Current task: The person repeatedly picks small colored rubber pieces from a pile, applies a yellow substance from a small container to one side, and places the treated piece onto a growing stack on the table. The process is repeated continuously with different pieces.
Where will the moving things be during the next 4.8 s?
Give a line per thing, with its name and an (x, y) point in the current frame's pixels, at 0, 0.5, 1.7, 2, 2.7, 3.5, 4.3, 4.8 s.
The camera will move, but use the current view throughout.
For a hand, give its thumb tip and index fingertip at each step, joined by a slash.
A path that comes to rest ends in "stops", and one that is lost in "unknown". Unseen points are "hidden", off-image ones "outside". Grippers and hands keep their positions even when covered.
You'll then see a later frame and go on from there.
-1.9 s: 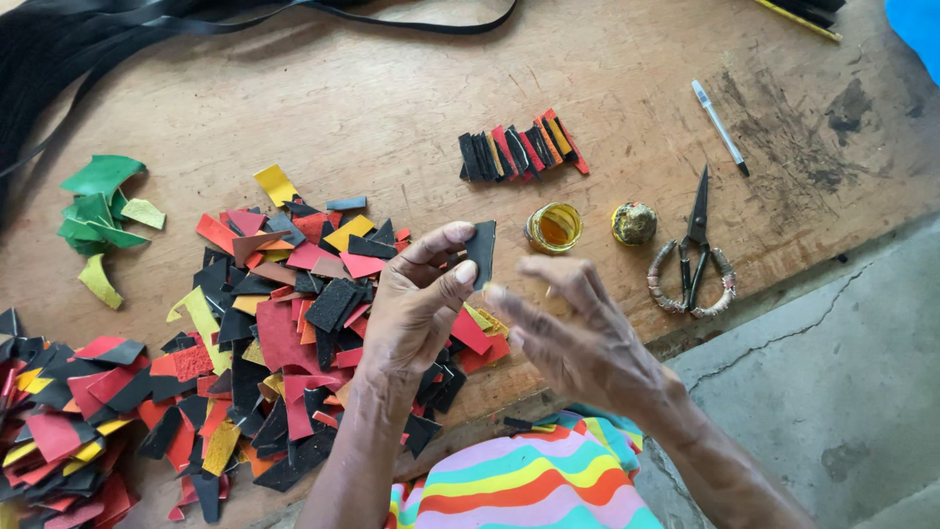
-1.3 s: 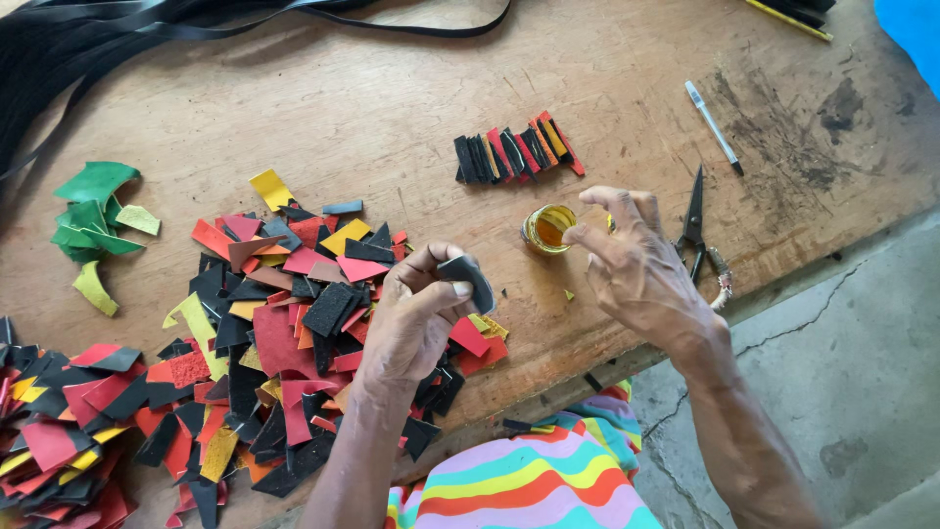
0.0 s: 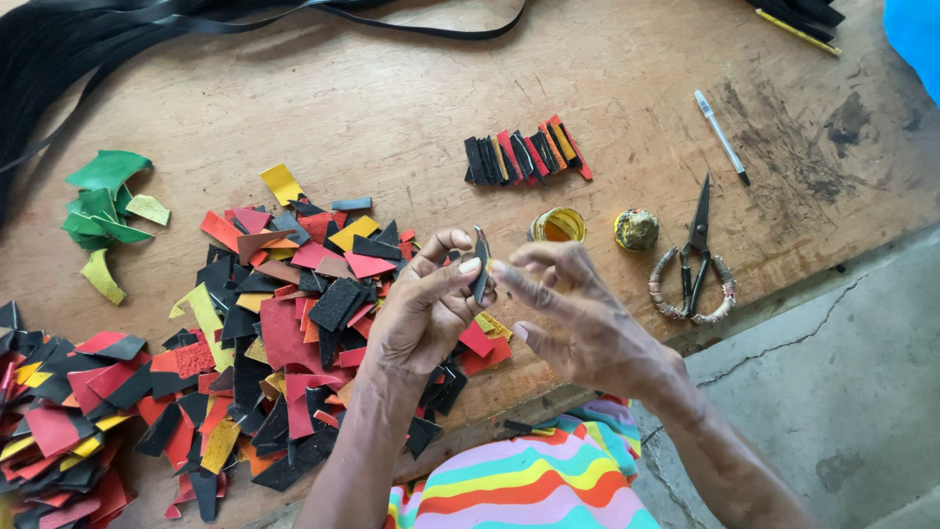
black rubber piece: (480, 264) (471, 256) (460, 200) (459, 155) (479, 137) (461, 151) stops
dark gray-black rubber piece: (351, 203) (351, 203) (351, 203) (351, 203) (351, 203) hidden (437, 246) (475, 254)
left hand: (470, 266)/(465, 244) (459, 257)/(458, 234) (449, 212)/(452, 197) (437, 169)/(450, 154) (468, 155)/(473, 140) (362, 228)/(365, 216) (436, 255)/(430, 235) (462, 263)/(462, 233)
right hand: (514, 338)/(494, 270) (512, 346)/(480, 303) (592, 254)/(597, 202) (615, 260)/(631, 203) (608, 261)/(626, 199) (575, 285)/(586, 209) (575, 263)/(567, 222) (590, 264)/(611, 212)

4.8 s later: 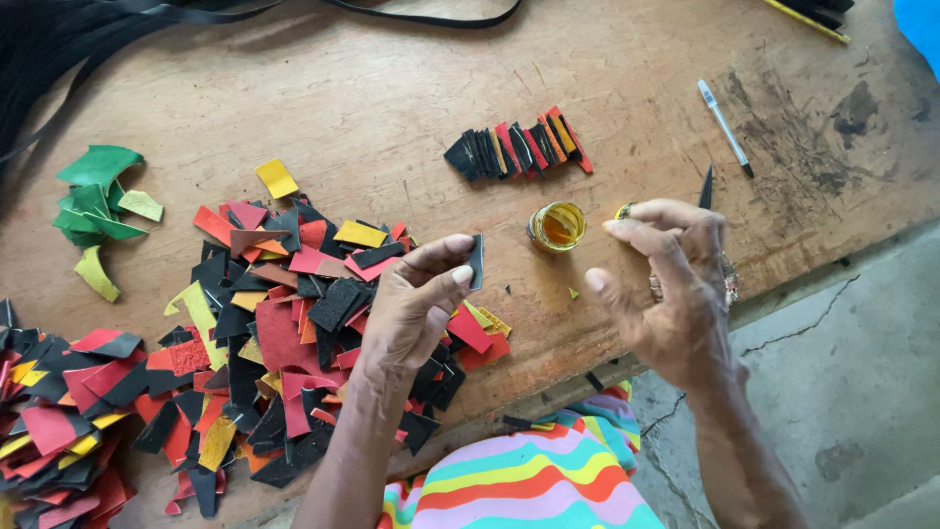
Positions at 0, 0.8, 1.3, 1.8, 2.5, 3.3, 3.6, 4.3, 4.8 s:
dark gray-black rubber piece: (476, 262) (491, 266) (478, 254) (497, 276) (486, 268) (478, 268) (448, 204) (469, 150) (457, 157)
left hand: (463, 275)/(462, 244) (477, 283)/(479, 247) (468, 264)/(448, 235) (497, 290)/(482, 254) (479, 274)/(467, 241) (468, 269)/(462, 237) (451, 208)/(444, 200) (464, 161)/(473, 155) (412, 199)/(439, 157)
right hand: (592, 278)/(614, 227) (515, 355)/(500, 300) (517, 326)/(548, 239) (525, 272)/(556, 203) (513, 315)/(503, 246) (503, 319)/(488, 268) (544, 338)/(521, 309) (588, 309)/(579, 273) (587, 300)/(584, 259)

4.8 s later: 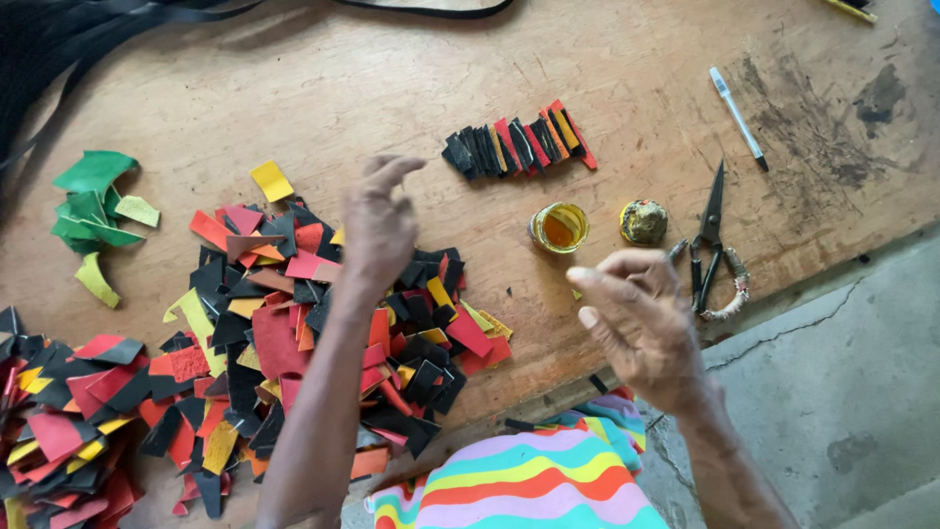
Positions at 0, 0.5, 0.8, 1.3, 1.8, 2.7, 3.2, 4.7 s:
yellow rubber piece: (338, 237) (350, 230) (356, 227) (455, 269) (481, 294) (460, 272) (484, 292) (425, 200)
left hand: (400, 208)/(427, 165) (328, 231)/(339, 224) (346, 231)/(350, 218) (439, 281)/(441, 248) (464, 305)/(472, 268) (454, 284)/(447, 234) (478, 304)/(470, 245) (427, 218)/(423, 204)
right hand: (579, 313)/(574, 273) (560, 286)/(555, 234) (550, 281)/(553, 245) (596, 263)/(620, 208) (510, 380)/(501, 271) (501, 371)/(507, 318) (524, 302)/(559, 213) (540, 348)/(519, 314)

